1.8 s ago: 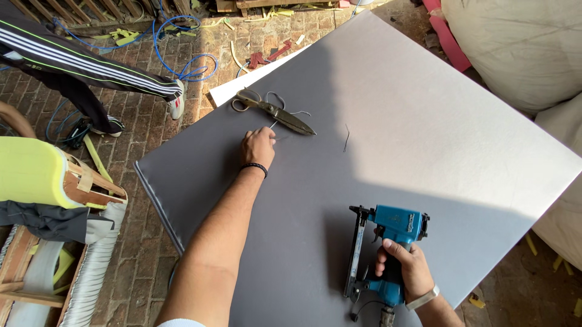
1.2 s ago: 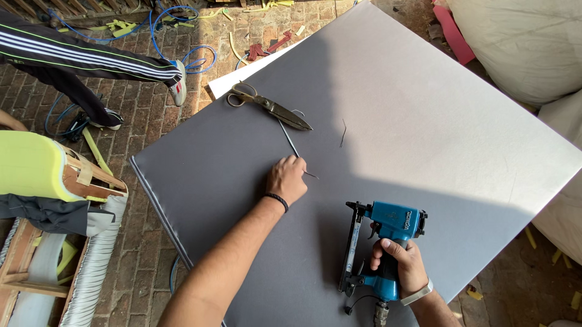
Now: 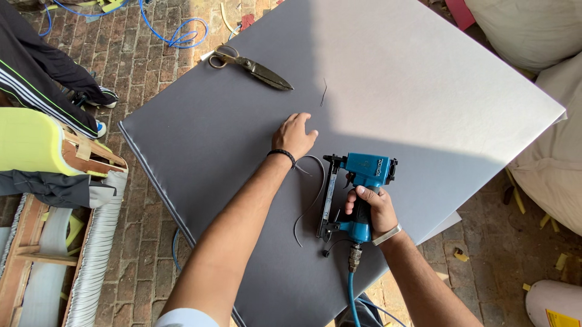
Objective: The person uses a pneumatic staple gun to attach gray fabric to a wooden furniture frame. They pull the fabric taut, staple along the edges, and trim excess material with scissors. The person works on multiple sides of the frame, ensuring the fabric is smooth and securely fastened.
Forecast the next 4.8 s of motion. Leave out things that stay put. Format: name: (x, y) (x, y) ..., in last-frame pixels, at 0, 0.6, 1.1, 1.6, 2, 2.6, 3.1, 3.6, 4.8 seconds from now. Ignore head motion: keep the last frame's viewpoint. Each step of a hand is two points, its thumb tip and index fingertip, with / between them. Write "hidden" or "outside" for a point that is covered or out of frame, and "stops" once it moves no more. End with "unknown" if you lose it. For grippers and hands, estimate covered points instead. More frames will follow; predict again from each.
blue pneumatic staple gun: (358, 187) (358, 176) (357, 170) (308, 198) (234, 197) (163, 136) (107, 69) (112, 33) outside
large metal scissors: (251, 67) (251, 67) (251, 67) (251, 67) (251, 67) (251, 67) (251, 67) (277, 91) outside
thin gray fabric trimmings: (314, 186) (307, 231) (301, 273) (228, 277) (159, 281) hidden hidden hidden hidden
left hand: (315, 133)/(307, 117) (314, 202)/(307, 174) (297, 268)/(289, 266) (211, 270)/(210, 269) (151, 279)/(151, 278) (128, 187)/(124, 169) (99, 115)/(91, 95) (104, 72)/(98, 60) outside
right hand: (356, 187)/(349, 180) (359, 174)/(344, 166) (356, 166)/(345, 159) (306, 193)/(296, 185) (237, 188)/(229, 186) (163, 126)/(162, 132) (93, 59)/(110, 64) (262, 95)/(295, 99) outside

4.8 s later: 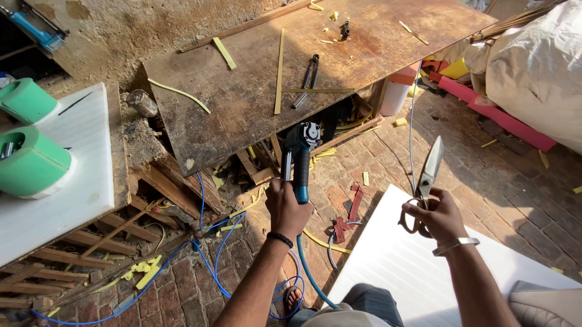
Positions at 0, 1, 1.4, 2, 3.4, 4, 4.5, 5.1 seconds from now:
blue pneumatic staple gun: (301, 154) (233, 80) (234, 73) (239, 61) hidden hidden hidden hidden
large metal scissors: (425, 186) (268, 87) (260, 79) (268, 68) hidden hidden hidden hidden
wooden furniture frame covered in gray fabric: (550, 307) (550, 307) (550, 307) (550, 307) (550, 307) (550, 307) outside outside
left hand: (304, 201)/(293, 191) (234, 106)/(227, 101) (246, 97)/(234, 90) (258, 90)/(248, 69) (517, 296)/(523, 300) outside outside outside
right hand: (406, 205)/(426, 192) (263, 111)/(276, 101) (263, 101)/(268, 96) (309, 139)/(321, 142) outside outside outside outside

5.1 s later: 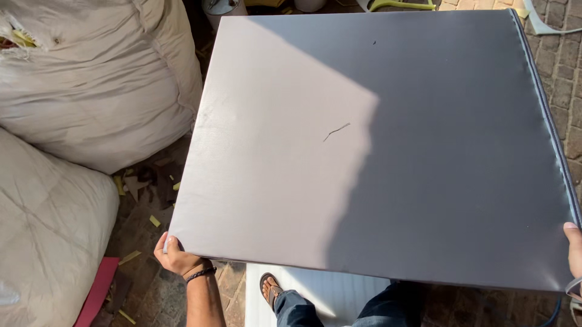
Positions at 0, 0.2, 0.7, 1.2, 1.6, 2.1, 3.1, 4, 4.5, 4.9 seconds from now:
wooden furniture frame covered in gray fabric: (368, 145) (358, 153) (361, 145) (385, 144) (401, 153) (417, 144) (303, 201) (280, 236) (286, 280) (289, 283)
left hand: (170, 236)/(167, 230) (145, 174)/(144, 170) (169, 140)/(168, 137) (184, 85)/(201, 88) (201, 62)/(212, 70) (219, 54)/(229, 70) outside (208, 254)/(238, 239) (251, 123)/(249, 100) (240, 129)/(232, 122)
right hand: (550, 219)/(548, 235) (509, 279)/(513, 299) (500, 292)/(502, 307) (520, 326)/outside outside unknown

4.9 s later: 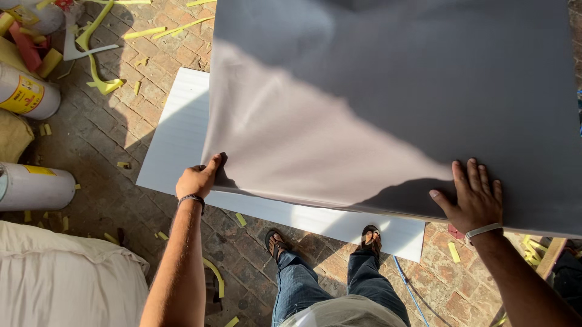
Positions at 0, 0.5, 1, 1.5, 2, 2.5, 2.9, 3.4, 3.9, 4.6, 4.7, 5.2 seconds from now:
wooden furniture frame covered in gray fabric: (387, 109) (367, 111) (344, 54) outside outside outside outside outside outside outside stops
left hand: (220, 156)/(208, 174) (199, 198)/(178, 203) (420, 171)/(413, 127) (453, 83)/(464, 45) (491, 57)/(494, 17) (553, 43)/(559, 3) (577, 48)/(577, 13) (418, 184)/(413, 136) (426, 119)/(390, 106) outside outside outside
right hand: (432, 193)/(458, 161) (419, 192)/(434, 162) (422, 128)/(422, 114) (492, 90)/(503, 76) (524, 80)/(521, 77) (557, 12)/outside outside/(553, 11) outside outside outside outside outside

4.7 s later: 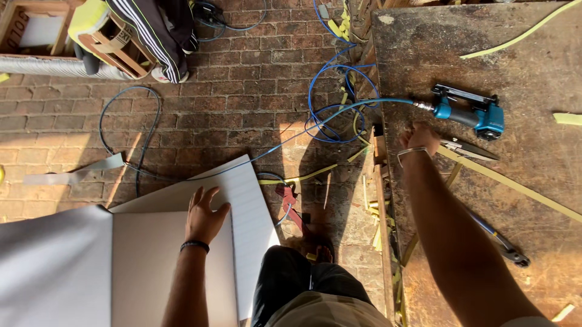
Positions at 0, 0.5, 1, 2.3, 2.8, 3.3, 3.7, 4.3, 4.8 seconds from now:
blue pneumatic staple gun: (471, 113) (513, 159) (499, 195) (185, 172) (152, 208) (133, 242) (69, 289) outside outside
left hand: (226, 207)/(215, 188) (247, 194)/(245, 182) (263, 173)/(260, 164) (135, 250)/(99, 258) (83, 259)/(54, 282) (24, 303)/(21, 308) outside outside outside
right hand: (418, 124)/(415, 125) (497, 147)/(493, 154) (480, 170)/(480, 175) (132, 161)/(120, 158) (99, 199)/(100, 195) (65, 236)/(72, 232) (6, 288)/(12, 282) outside outside

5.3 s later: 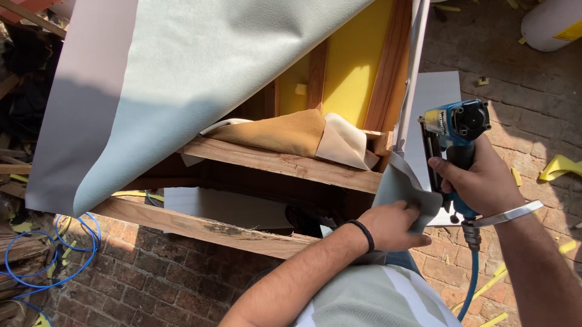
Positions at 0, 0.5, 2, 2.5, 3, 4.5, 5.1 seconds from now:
blue pneumatic staple gun: (453, 150) (416, 169) (342, 136) (294, 124) (278, 126) (435, 136) (431, 125)
left hand: (422, 233)/(419, 207) (339, 160)/(338, 164) (258, 145)/(253, 146) (258, 145)/(253, 148) (215, 151)/(213, 148) (414, 226)/(417, 219) (371, 181)/(360, 189)
right hand: (430, 162)/(443, 151) (410, 166)/(418, 173) (342, 131)/(339, 143) (292, 122)/(294, 135) (272, 121)/(282, 128) (442, 157)/(434, 136) (441, 147)/(446, 143)

